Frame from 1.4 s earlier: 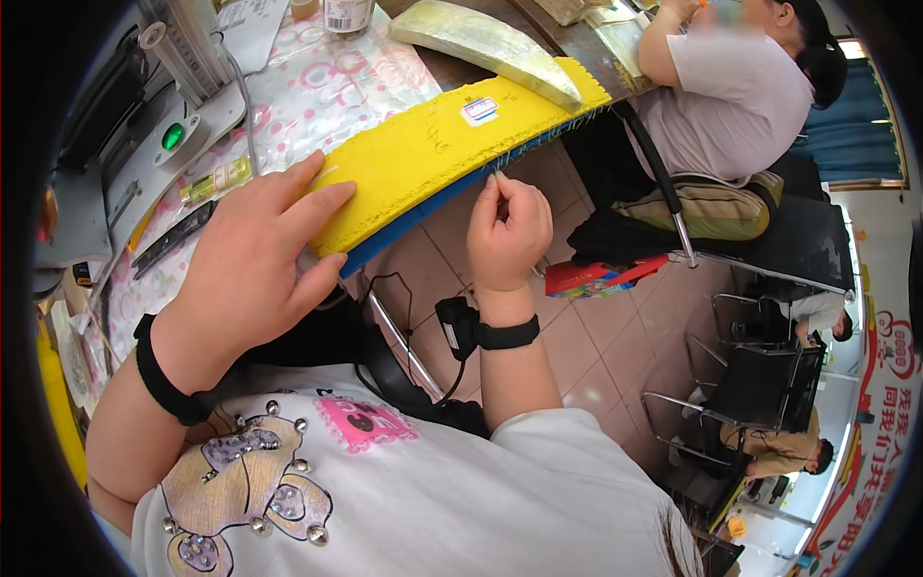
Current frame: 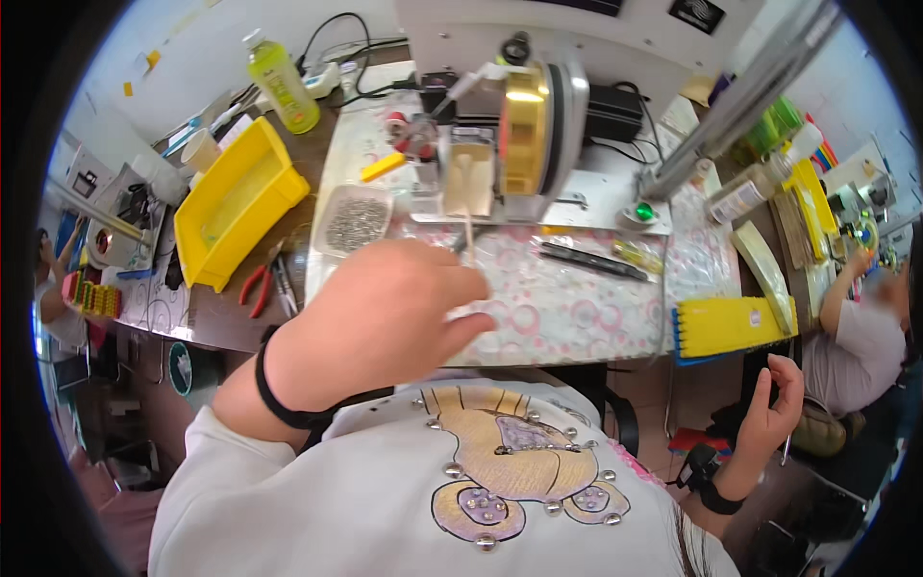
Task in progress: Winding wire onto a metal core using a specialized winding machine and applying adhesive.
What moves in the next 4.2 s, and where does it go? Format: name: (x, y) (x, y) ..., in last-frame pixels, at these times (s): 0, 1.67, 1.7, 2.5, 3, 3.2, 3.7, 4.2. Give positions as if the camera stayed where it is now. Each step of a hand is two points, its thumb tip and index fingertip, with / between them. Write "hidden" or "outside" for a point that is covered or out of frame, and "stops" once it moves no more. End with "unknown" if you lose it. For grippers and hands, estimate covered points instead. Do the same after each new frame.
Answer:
small metal hook core: hidden (327, 238) (327, 238) (350, 210) (359, 206) (357, 196) (357, 196) (405, 178)
left hand: (468, 327)/(468, 302) (319, 251)/(323, 235) (322, 247)/(326, 232) (339, 217)/(342, 211) (347, 216)/(349, 208) (340, 206)/(343, 203) (340, 208)/(344, 200) (303, 189)/(309, 179)
right hand: (761, 373)/(773, 354) (385, 220)/(384, 215) (382, 217)/(383, 212) (376, 213)/(377, 205) (368, 210)/(369, 200) (365, 205)/(369, 189) (362, 203)/(366, 194) (410, 173)/(416, 176)

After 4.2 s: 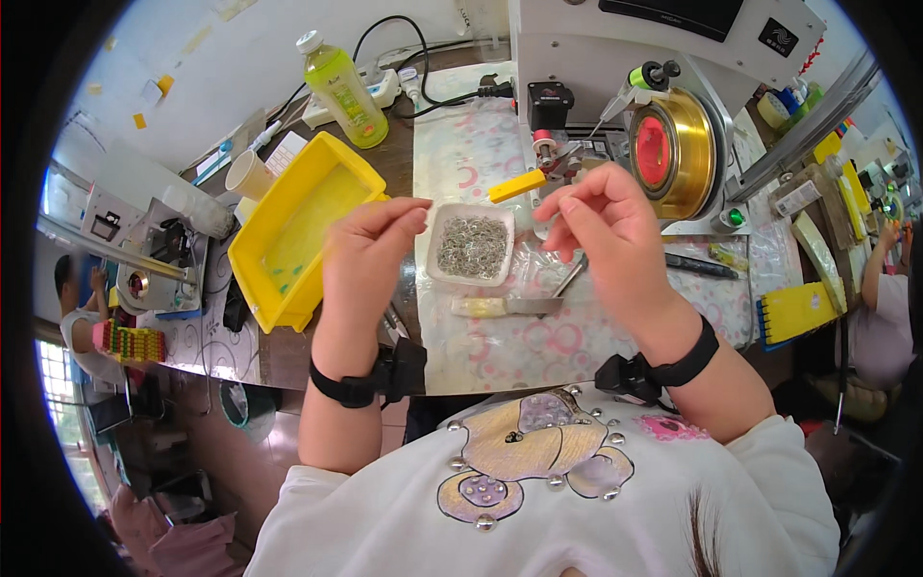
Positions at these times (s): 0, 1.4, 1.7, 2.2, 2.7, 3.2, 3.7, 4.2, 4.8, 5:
small metal hook core: (560, 205) hidden hidden hidden hidden hidden hidden (552, 193) (579, 162) (578, 156)
right hand: (565, 200)/(570, 202) (578, 252)/(577, 248) (457, 337)/(457, 333) (274, 297)/(283, 286) (492, 199)/(486, 191) (581, 241)/(580, 234) (541, 209)/(537, 202) (552, 205)/(569, 179) (584, 163)/(578, 164) (586, 153)/(577, 161)

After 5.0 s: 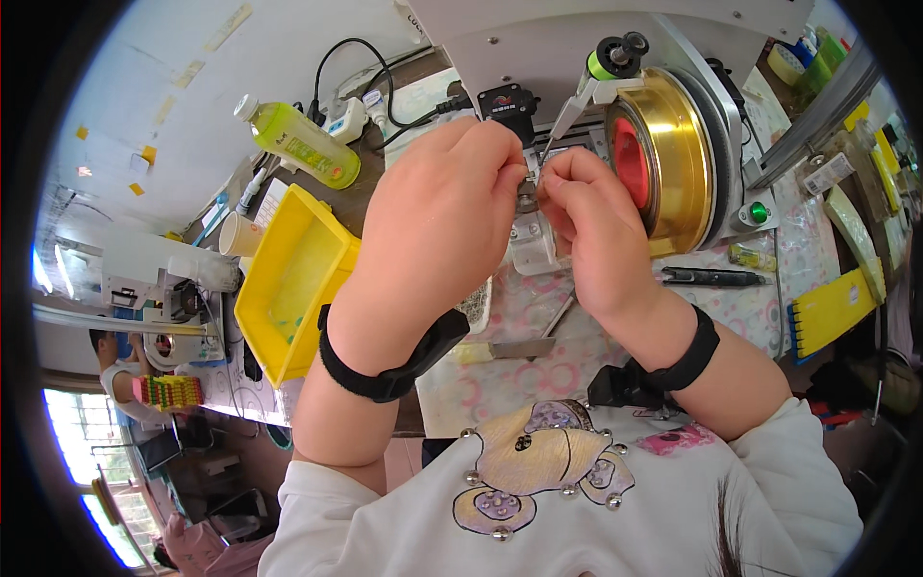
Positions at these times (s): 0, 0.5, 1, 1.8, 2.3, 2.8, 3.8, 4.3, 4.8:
left hand: (512, 172)/(505, 165) (515, 191)/(523, 162) (467, 112)/(513, 133) (459, 128)/(540, 172) (446, 140)/(503, 158) (340, 247)/(370, 225) unknown
right hand: (550, 176)/(540, 189) (534, 170)/(537, 181) (535, 169)/(542, 181) (555, 183)/(549, 202) (546, 289)/(565, 278) unknown

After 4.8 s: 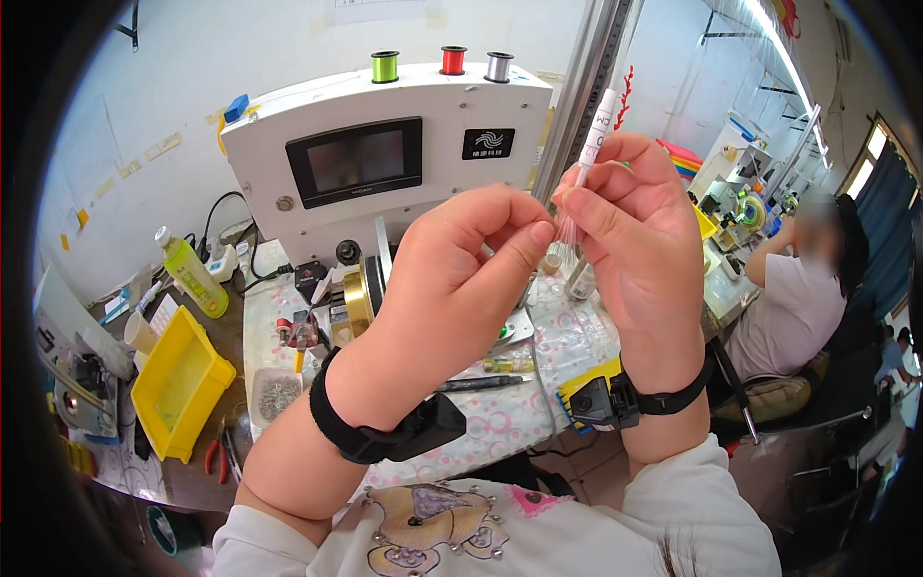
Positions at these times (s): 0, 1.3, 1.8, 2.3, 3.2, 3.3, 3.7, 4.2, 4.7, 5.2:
paper-wrapped bundle of thin strands: (596, 133) (565, 120) (577, 125) hidden hidden hidden hidden hidden hidden hidden
left hand: (541, 229)/(543, 235) (206, 503)/(209, 511) unknown
right hand: (576, 195)/(589, 148) (547, 179)/(556, 153) (552, 178)/(561, 154) (586, 211)/(622, 180) (465, 298)/(464, 300) (463, 289)/(465, 289) (396, 304)/(393, 303) (420, 301)/(417, 305) (429, 301)/(420, 296) (428, 302)/(423, 294)

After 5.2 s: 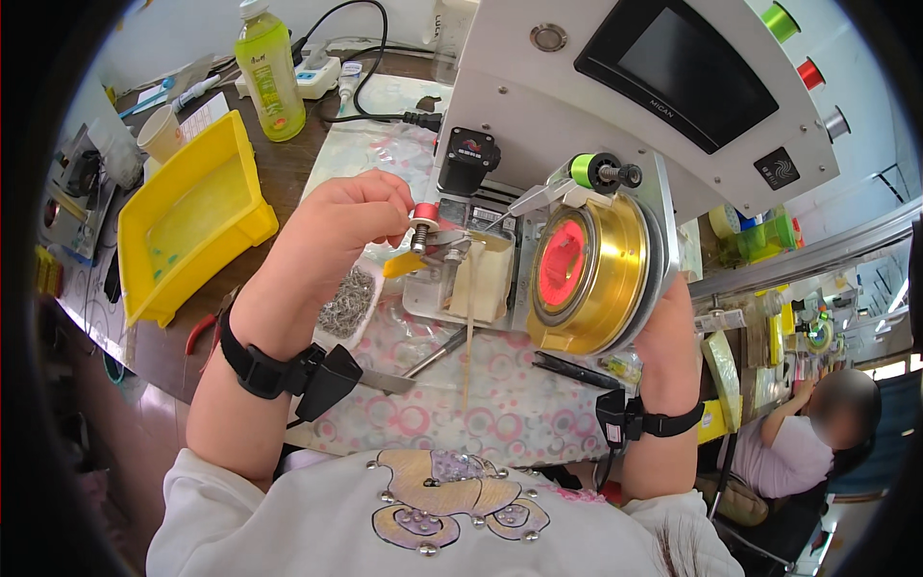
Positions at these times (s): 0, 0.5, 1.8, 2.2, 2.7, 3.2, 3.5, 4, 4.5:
left hand: (400, 220)/(399, 232) (360, 191)/(375, 194) (361, 191)/(379, 196) (388, 192)/(397, 198) (402, 180)/(413, 160) (474, 222)/(464, 218) (471, 212)/(466, 209) (459, 259)/(465, 251) (380, 378)/(398, 362)
right hand: (606, 271)/(601, 256) (714, 308)/(713, 309) (665, 501)/(663, 503) (641, 526)/(643, 526) (759, 401)/(800, 349) (576, 175)/(612, 178) (573, 184)/(598, 174) (580, 179)/(584, 143) (456, 329)/(461, 322)

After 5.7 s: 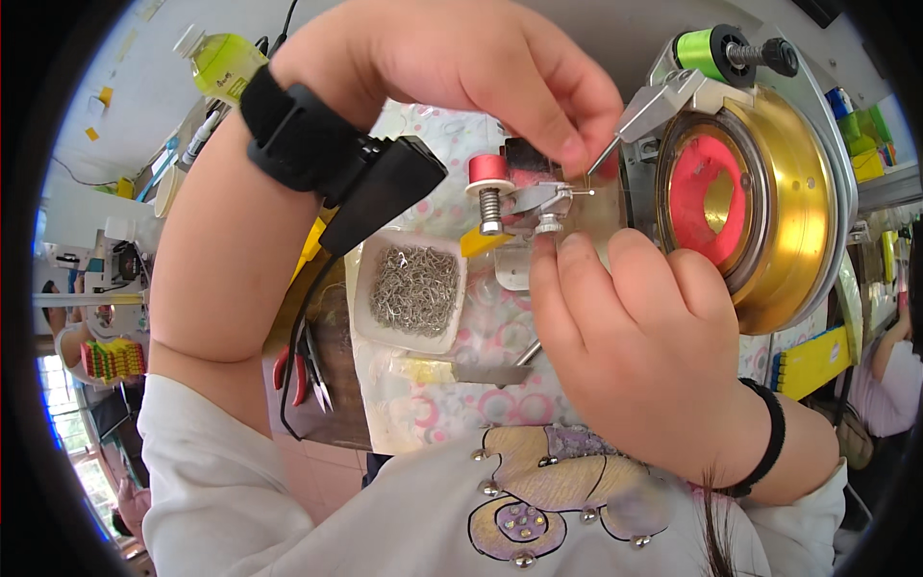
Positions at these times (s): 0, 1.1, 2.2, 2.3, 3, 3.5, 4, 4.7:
wooden glue stick: hidden (613, 318) (613, 300) (600, 278) stops
left hand: (568, 166)/(553, 174) (557, 340)/(556, 348) (535, 338)/(553, 348) (535, 336)/(552, 346) (548, 344)/(558, 342) (531, 333)/(557, 343) (410, 127)/(430, 138) (423, 157)/(444, 169)
right hand: (580, 319)/(572, 275) (620, 355)/(608, 328) (634, 361)/(613, 319) (625, 337)/(600, 291) (754, 307)/(758, 279) (760, 350)/(784, 298) (717, 358)/(746, 302) (714, 359)/(741, 306)

